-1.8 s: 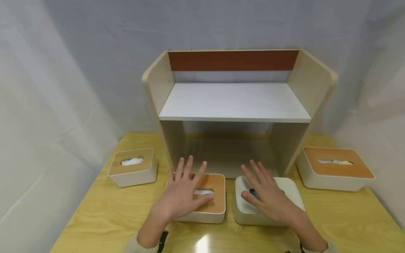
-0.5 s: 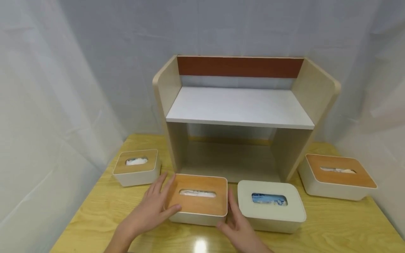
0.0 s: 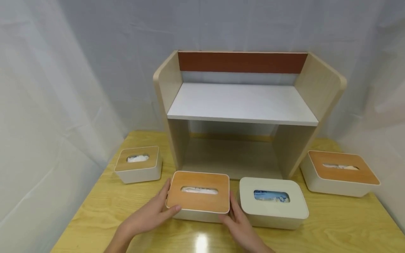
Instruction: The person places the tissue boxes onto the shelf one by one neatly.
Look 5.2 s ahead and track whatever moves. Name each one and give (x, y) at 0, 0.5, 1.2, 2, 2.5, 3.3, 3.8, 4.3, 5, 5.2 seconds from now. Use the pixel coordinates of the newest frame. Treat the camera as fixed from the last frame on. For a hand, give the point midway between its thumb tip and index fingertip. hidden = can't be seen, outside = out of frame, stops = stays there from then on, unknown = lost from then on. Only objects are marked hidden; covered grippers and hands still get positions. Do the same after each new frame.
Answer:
white tissue box with orange wooden lid: (199, 196) (199, 195) (203, 182) (205, 173) (205, 172) (207, 167) (207, 162) (208, 156) (207, 154) (208, 153)
left hand: (170, 188) (173, 189) (178, 177) (181, 168) (181, 169) (179, 169) (181, 167) (182, 162) (183, 159) (183, 159)
right hand: (219, 198) (218, 197) (221, 182) (223, 173) (222, 182) (223, 172) (224, 167) (227, 161) stops

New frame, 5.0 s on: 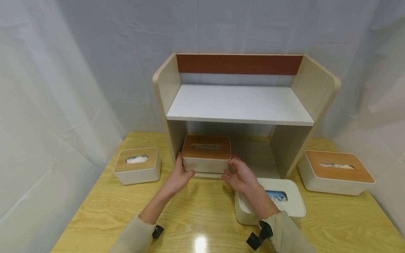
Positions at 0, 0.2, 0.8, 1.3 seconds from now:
left hand: (182, 159) (182, 159) (184, 160) (190, 163)
right hand: (225, 159) (225, 158) (227, 162) (238, 168)

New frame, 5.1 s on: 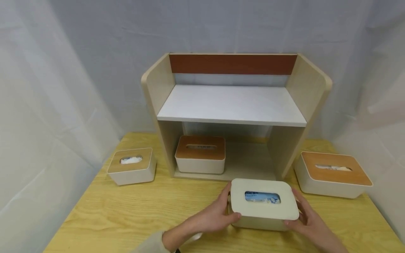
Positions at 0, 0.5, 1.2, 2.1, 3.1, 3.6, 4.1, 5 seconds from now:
cream tissue box with blue pack inside: (263, 203) (262, 199) (256, 187) (255, 185) (255, 178) (255, 174) (254, 170) (253, 164)
left hand: (229, 193) (229, 191) (225, 180) (224, 184) (223, 183) (224, 182) (224, 180) (226, 177)
right hand: (280, 199) (277, 197) (270, 186) (275, 197) (275, 187) (274, 182) (273, 182) (268, 177)

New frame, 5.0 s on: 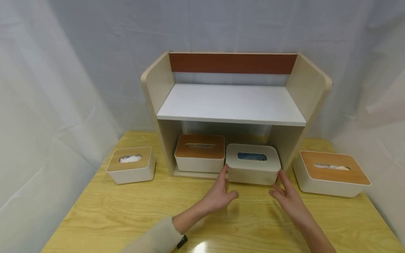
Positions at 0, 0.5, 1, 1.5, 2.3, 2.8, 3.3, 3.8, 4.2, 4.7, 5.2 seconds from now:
left hand: (225, 176) (226, 173) (227, 172) (227, 174) (227, 172) (224, 177) (204, 190) (170, 191) (137, 176) (105, 163) (108, 162)
right hand: (267, 176) (267, 172) (266, 170) (263, 173) (264, 171) (262, 171) (244, 176) (214, 183) (183, 187) (156, 179) (147, 171)

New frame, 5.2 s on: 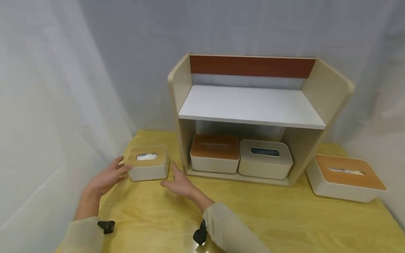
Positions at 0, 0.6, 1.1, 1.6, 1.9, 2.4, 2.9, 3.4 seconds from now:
small white tissue box with bamboo lid: (147, 162) (147, 163) (147, 166) (144, 166) (143, 164) (140, 163) (146, 162) (158, 157)
left hand: (125, 160) (131, 161) (130, 164) (127, 166) (128, 165) (124, 163) (128, 162) (139, 160)
right hand: (163, 169) (160, 169) (160, 172) (158, 175) (159, 175) (157, 178) (164, 175) (180, 169)

